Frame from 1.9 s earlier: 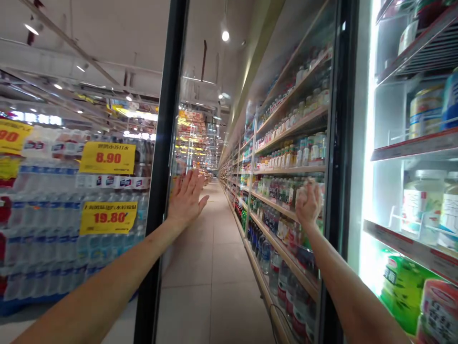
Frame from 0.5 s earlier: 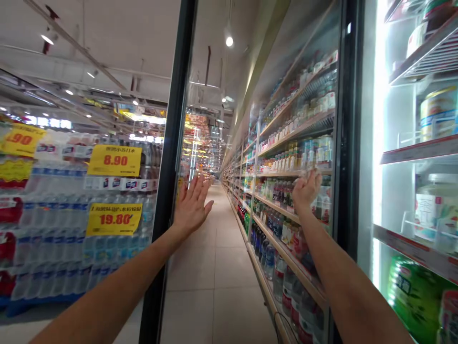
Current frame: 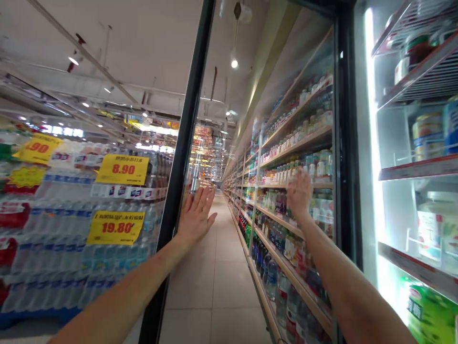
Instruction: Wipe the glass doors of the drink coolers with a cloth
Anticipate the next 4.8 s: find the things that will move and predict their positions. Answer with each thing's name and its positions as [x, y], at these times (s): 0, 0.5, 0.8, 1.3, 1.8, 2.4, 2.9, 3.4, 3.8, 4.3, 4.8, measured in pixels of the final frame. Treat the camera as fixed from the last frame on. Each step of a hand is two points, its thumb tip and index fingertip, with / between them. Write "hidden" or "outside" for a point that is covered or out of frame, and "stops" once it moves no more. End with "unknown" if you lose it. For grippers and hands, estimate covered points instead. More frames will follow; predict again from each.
small whitish cloth: [299, 180] [276, 168] [228, 182] [256, 183] [294, 197] [293, 220] [256, 230] [248, 230] [236, 236] [261, 234] [273, 244]
left hand: [213, 212]/[214, 193] [209, 207]/[207, 187] [206, 208]/[206, 189] [205, 214]/[205, 194] [207, 215]/[205, 194] [206, 223]/[205, 204] [209, 230]/[207, 210] unknown
right hand: [289, 185]/[292, 172] [264, 174]/[268, 160] [227, 189]/[221, 177] [251, 192]/[248, 178] [287, 203]/[291, 190] [288, 228]/[292, 214] [257, 240]/[254, 226] [247, 239]/[244, 226] [239, 246]/[235, 232] [252, 243]/[253, 229] [262, 247]/[267, 234]

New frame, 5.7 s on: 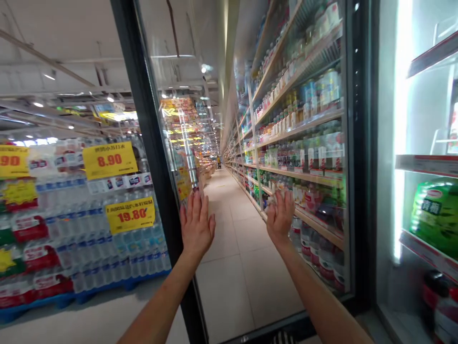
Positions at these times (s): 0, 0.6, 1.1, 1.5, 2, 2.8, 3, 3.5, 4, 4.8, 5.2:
small whitish cloth: [278, 203] [243, 219] [267, 207] [269, 212] [284, 207] [287, 214] [314, 199] [262, 185] [233, 191] [219, 179] [226, 183]
left hand: [211, 215]/[206, 197] [212, 226]/[208, 210] stops
right hand: [267, 209]/[271, 194] [249, 226]/[242, 214] [268, 218]/[261, 206] [271, 222]/[266, 209] [280, 215]/[278, 200] [289, 223]/[285, 208] [305, 208]/[314, 195] [259, 198]/[262, 180] [263, 201]/[266, 180] [261, 198]/[260, 182] [260, 198]/[259, 183]

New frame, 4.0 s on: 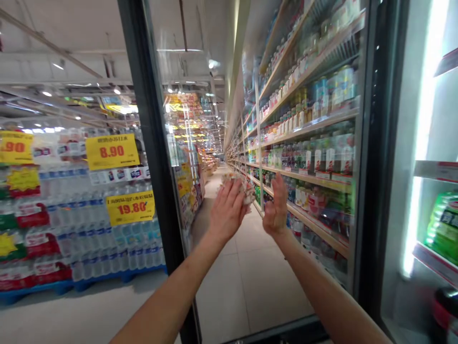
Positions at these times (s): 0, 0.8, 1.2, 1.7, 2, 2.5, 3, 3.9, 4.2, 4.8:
small whitish cloth: [237, 189] [222, 176] [229, 181] [243, 210] [235, 173] [278, 210] [282, 214] [282, 188] [268, 211] [229, 201]
left hand: [243, 203]/[243, 189] [226, 197]/[235, 185] [231, 200]/[242, 191] [235, 220]/[248, 214] [237, 194]/[247, 184] [272, 222]/[283, 215] [279, 225]/[290, 220] [278, 204]/[289, 198] [262, 213]/[274, 211] [223, 221]/[234, 213]
right hand: [268, 203]/[274, 180] [266, 199]/[266, 182] [265, 199]/[264, 183] [274, 200]/[278, 182] [292, 199]/[295, 182] [297, 201]/[302, 184] unknown

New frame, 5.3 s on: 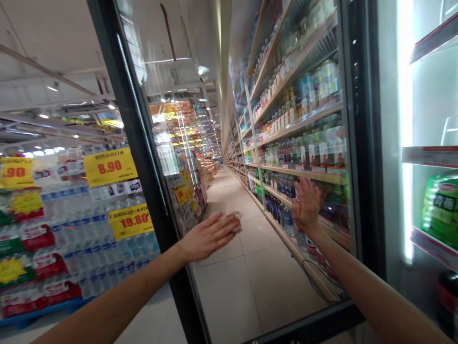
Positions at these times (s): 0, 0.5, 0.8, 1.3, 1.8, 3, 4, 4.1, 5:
small whitish cloth: [232, 222] [211, 171] [238, 181] [297, 208] [318, 192] [256, 260] [235, 236] [239, 247] [265, 223]
left hand: [221, 227]/[234, 220] [210, 185]/[220, 176] [241, 197]/[250, 186] [297, 217]/[304, 210] [327, 208]/[331, 202] [253, 274]/[263, 266] [230, 259]/[241, 249] [234, 262]/[245, 252] [262, 244]/[273, 236]
right hand: [294, 199]/[295, 182] [295, 199]/[296, 183] [294, 200]/[296, 183] [332, 205]/[334, 187] [356, 205]/[359, 186] [294, 248]/[290, 228] [271, 258]/[267, 238] [271, 258]/[266, 238] [285, 245]/[283, 226]

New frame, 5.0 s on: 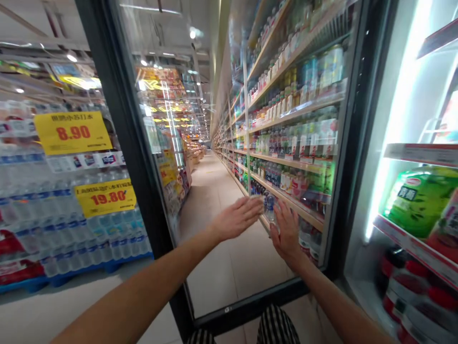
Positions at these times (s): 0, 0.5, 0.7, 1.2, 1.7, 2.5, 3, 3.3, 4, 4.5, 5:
small whitish cloth: [257, 204] [256, 178] [264, 224] [261, 197] [262, 188] [310, 201] [322, 201] [265, 205] [304, 182] [305, 173] [300, 158]
left hand: [253, 222]/[263, 215] [253, 203]/[263, 193] [259, 235]/[267, 228] [258, 212]/[269, 204] [262, 206]/[268, 189] [231, 219]/[234, 203] [232, 220]/[236, 203] [233, 220]/[236, 203] [235, 221]/[237, 203] [228, 216]/[231, 197] [215, 188]/[214, 167]
right hand: [273, 224]/[274, 206] [277, 224]/[280, 206] [276, 225]/[277, 207] [278, 226]/[280, 209] [271, 225]/[271, 208] [301, 205]/[309, 194] [313, 203]/[321, 193] [264, 218]/[257, 207] [293, 191]/[298, 178] [296, 179]/[298, 165] [290, 170]/[294, 153]

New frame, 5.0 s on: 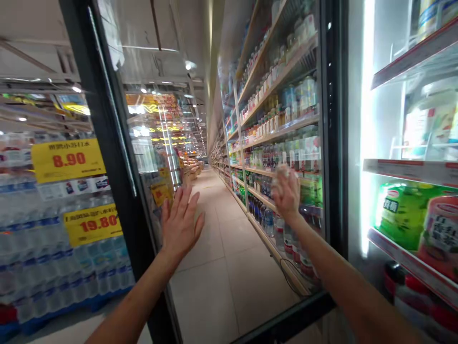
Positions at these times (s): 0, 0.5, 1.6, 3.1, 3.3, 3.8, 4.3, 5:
small whitish cloth: [283, 178] [293, 158] [265, 107] [228, 135] [261, 133] [278, 153] [238, 190] [245, 196]
left hand: [201, 214]/[199, 193] [186, 182]/[175, 158] [165, 161]/[152, 132] [180, 163]/[171, 138] [182, 164]/[171, 139] [189, 179]/[179, 154] unknown
right hand: [275, 189]/[277, 173] [284, 168]/[287, 152] [250, 113]/[264, 90] [228, 152]/[219, 136] [254, 147]/[249, 132] [268, 163]/[275, 148] [244, 197]/[239, 182] [246, 207]/[242, 191]

